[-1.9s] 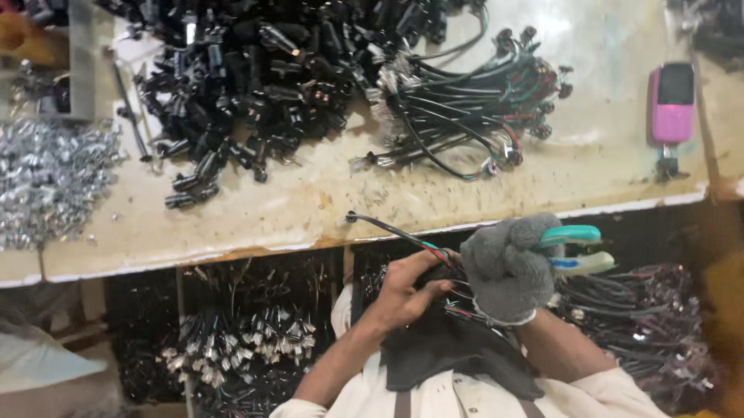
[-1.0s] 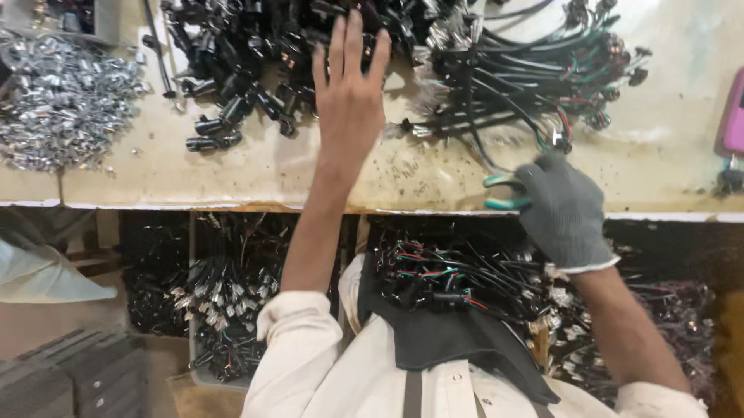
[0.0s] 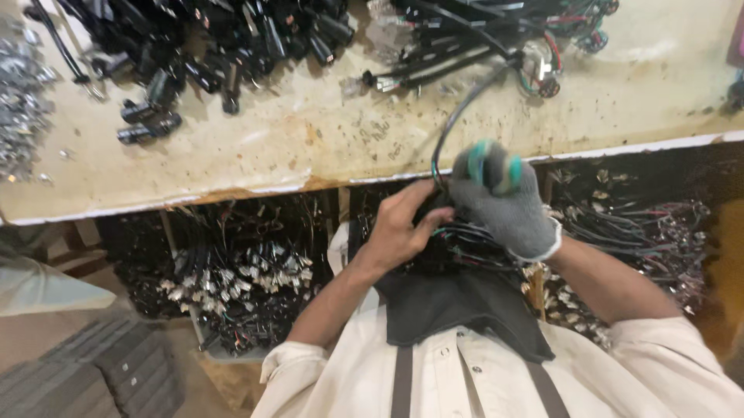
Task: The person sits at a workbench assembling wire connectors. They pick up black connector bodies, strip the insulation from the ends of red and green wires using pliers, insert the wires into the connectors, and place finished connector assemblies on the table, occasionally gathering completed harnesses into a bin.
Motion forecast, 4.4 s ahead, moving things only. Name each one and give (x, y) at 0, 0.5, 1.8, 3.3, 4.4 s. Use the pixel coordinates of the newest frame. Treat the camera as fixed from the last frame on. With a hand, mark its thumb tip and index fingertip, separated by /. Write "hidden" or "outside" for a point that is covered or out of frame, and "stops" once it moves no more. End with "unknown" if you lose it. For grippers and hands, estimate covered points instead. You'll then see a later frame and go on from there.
teal-handled pliers: (493, 171) (596, 177) (509, 245) (477, 17) (516, 147)
black cable with red and green wires: (456, 114) (472, 140) (445, 119) hidden hidden
black connector body: (432, 204) (444, 228) (428, 196) hidden hidden
left hand: (446, 207)/(441, 178) (466, 245)/(469, 203) (439, 209)/(441, 186) (362, 151)/(372, 116) (416, 190)/(420, 186)
right hand: (461, 177)/(463, 174) (557, 194)/(554, 191) (475, 216)/(474, 207) outside (508, 141)/(524, 123)

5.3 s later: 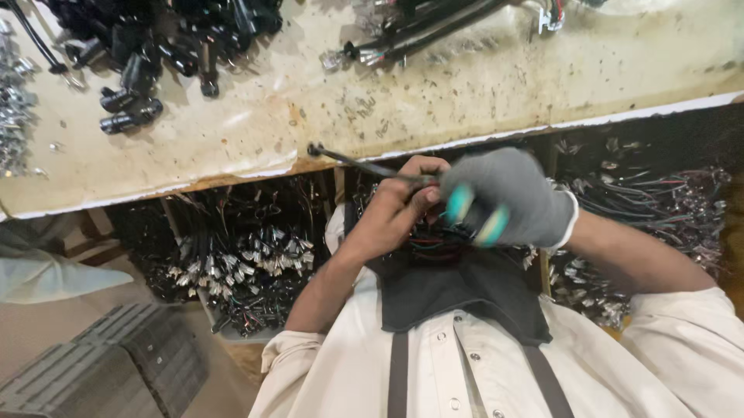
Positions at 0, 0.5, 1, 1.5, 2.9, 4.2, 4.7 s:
teal-handled pliers: (474, 212) (587, 174) (519, 36) (497, 61) (471, 119) outside (497, 105)
black cable with red and green wires: (372, 168) (380, 189) (484, 217) hidden hidden hidden hidden
black connector body: hidden hidden hidden outside (420, 155) hidden hidden
left hand: (442, 189)/(451, 190) (442, 211)/(444, 180) (407, 255)/(416, 222) outside (433, 154)/(437, 138) (411, 158)/(427, 127) outside
right hand: (463, 206)/(455, 195) (533, 193)/(525, 198) (512, 45)/(542, 38) (496, 72)/(500, 41) (443, 145)/(449, 132) outside (499, 101)/(511, 84)

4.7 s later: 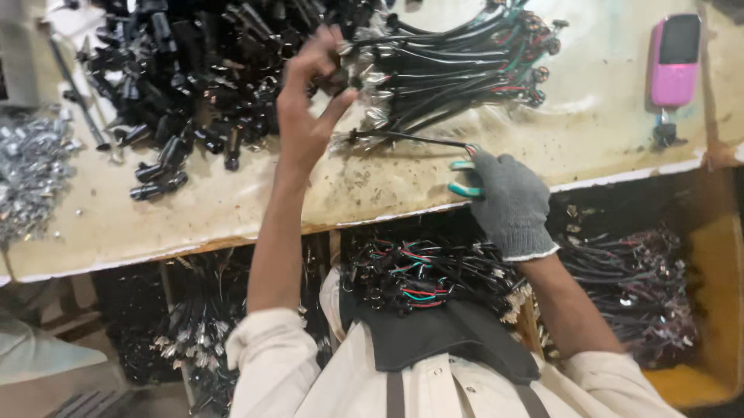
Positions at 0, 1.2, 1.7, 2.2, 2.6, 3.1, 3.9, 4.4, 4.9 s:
teal-handled pliers: (471, 179) (572, 221) (524, 143) (490, 87) (490, 178) (483, 194) (591, 231) (486, 121) (487, 186)
black cable with red and green wires: (416, 138) (377, 199) (477, 294) hidden hidden hidden hidden hidden hidden
black connector body: (334, 79) (423, 251) hidden hidden hidden hidden hidden hidden hidden
black cable with red and green wires: hidden hidden hidden hidden (411, 167) (414, 171) (358, 228) (515, 312) hidden
black connector body: hidden hidden hidden hidden (329, 122) (399, 222) (412, 251) (431, 282) hidden
black cable with red and green wires: hidden hidden hidden hidden (435, 127) (435, 127) (435, 127) (435, 127) (425, 147)
left hand: (354, 98)/(329, 75) (433, 263)/(433, 235) (414, 283)/(420, 246) (353, 77)/(329, 47) (348, 144)/(326, 120) (409, 239)/(414, 215) (427, 252)/(430, 232) (428, 288)/(428, 250) (302, 100)/(321, 77)
right hand: (473, 176)/(480, 162) (506, 221)/(506, 245) unknown

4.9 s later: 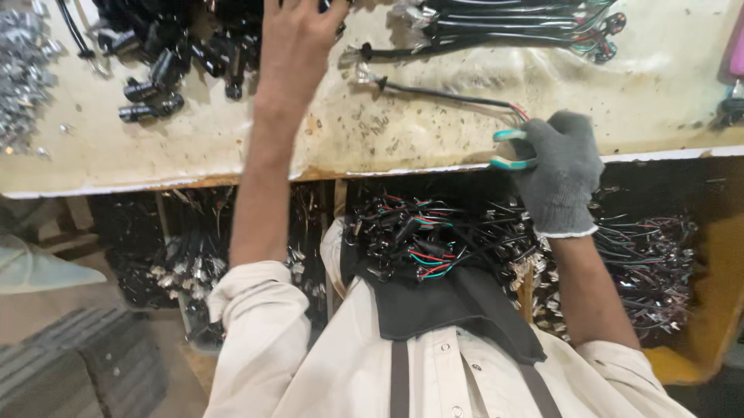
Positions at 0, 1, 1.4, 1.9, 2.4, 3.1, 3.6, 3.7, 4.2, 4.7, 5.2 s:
teal-handled pliers: (513, 149) (570, 192) (580, 139) (549, 113) (562, 136) (572, 148) (493, 185) (510, 169) (607, 177) (557, 52) (527, 82)
black cable with red and green wires: (451, 96) (402, 121) (405, 140) hidden hidden hidden hidden hidden hidden hidden hidden
black connector body: hidden (434, 203) (446, 219) hidden hidden hidden hidden hidden hidden hidden hidden
black cable with red and green wires: hidden hidden hidden (483, 76) (487, 85) (427, 140) (387, 165) (390, 165) (391, 174) hidden hidden
black connector body: hidden hidden hidden hidden hidden (438, 187) (439, 202) (451, 200) (435, 217) hidden hidden
black cable with red and green wires: hidden hidden hidden hidden hidden hidden hidden hidden hidden (433, 48) (448, 58)
left hand: (318, 24)/outside (451, 215)/(451, 182) (447, 230)/(460, 192) (408, 149)/(415, 102) unknown
right hand: (506, 152)/(524, 134) (490, 198)/(498, 194) (531, 171)/(532, 169) (557, 107)/(570, 84) (573, 142)/(570, 121) (516, 159)/(528, 147) (466, 187)/(470, 175) (473, 184)/(474, 176) (514, 187)/(513, 187) (574, 51)/(574, 42) (529, 82)/(547, 55)

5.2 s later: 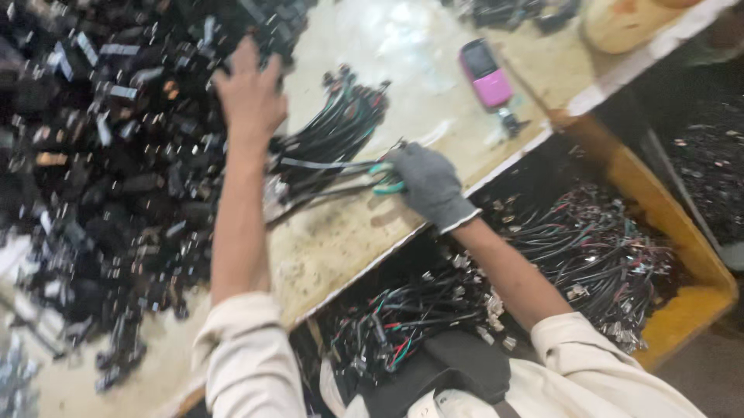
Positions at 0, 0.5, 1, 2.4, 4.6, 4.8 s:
teal-handled pliers: (389, 178) (383, 199) (378, 238) (439, 270) (391, 219) (417, 203)
black cable with red and green wires: (331, 193) (327, 212) (318, 235) (351, 230) hidden hidden
black connector body: hidden hidden (180, 229) (377, 293) hidden hidden
black cable with red and green wires: hidden hidden hidden hidden (341, 205) (361, 195)
black connector body: hidden hidden hidden hidden (255, 145) (321, 217)
left hand: (287, 88)/(278, 46) (241, 170)/(243, 144) (205, 231)/(166, 217) (373, 297)/(385, 282) (276, 156)/(266, 139) (326, 227)/(326, 197)
right hand: (391, 176)/(387, 157) (391, 193)/(390, 179) (391, 230)/(384, 221) (399, 267)/(402, 262) (392, 213)/(384, 194) (403, 212)/(408, 191)

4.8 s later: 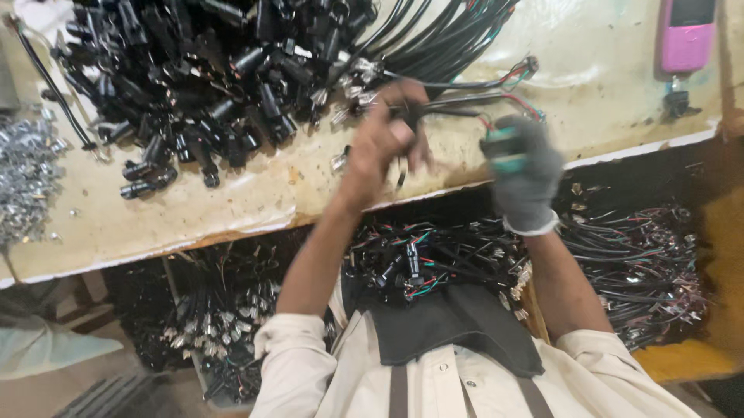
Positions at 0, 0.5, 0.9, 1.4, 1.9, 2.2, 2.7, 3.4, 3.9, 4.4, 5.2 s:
teal-handled pliers: (506, 149) (491, 208) (582, 236) (502, 79) (511, 164) (482, 157) (577, 139) (496, 192) (562, 167) (522, 106) (520, 130)
black cable with red and green wires: (448, 111) (382, 158) (384, 191) (472, 299) hidden hidden hidden hidden hidden hidden hidden
black connector body: (406, 118) (421, 223) (416, 246) (406, 269) hidden hidden hidden hidden hidden hidden hidden
black cable with red and green wires: (456, 85) (456, 85) (456, 85) (456, 85) (461, 103) (443, 95) (460, 94) (429, 135) (426, 155) (480, 246) hidden
black connector body: hidden hidden hidden hidden hidden hidden (462, 217) (430, 227) (424, 234) (406, 261) hidden
black cable with red and green wires: (453, 101) (453, 101) (453, 101) (453, 101) (453, 101) (453, 101) (453, 101) (453, 101) (453, 101) (440, 114) (435, 113)
left hand: (408, 132)/(419, 97) (436, 228)/(435, 201) (433, 255)/(434, 225) (385, 281)/(408, 237) (337, 51)/(305, 35) (338, 46)/(315, 28) (464, 226)/(471, 193) (439, 237)/(442, 204) (439, 248)/(436, 210) (394, 292)/(424, 272) (354, 39)/(345, 37)
right hand: (484, 151)/(502, 131) (450, 218)/(445, 206) (505, 217)/(497, 200) (506, 76)/(512, 64) (497, 154)/(515, 145) (487, 157)/(495, 146) (512, 160)/(523, 161) (461, 205)/(458, 213) (516, 171)/(517, 180) (519, 108)/(534, 97) (509, 130)/(536, 109)

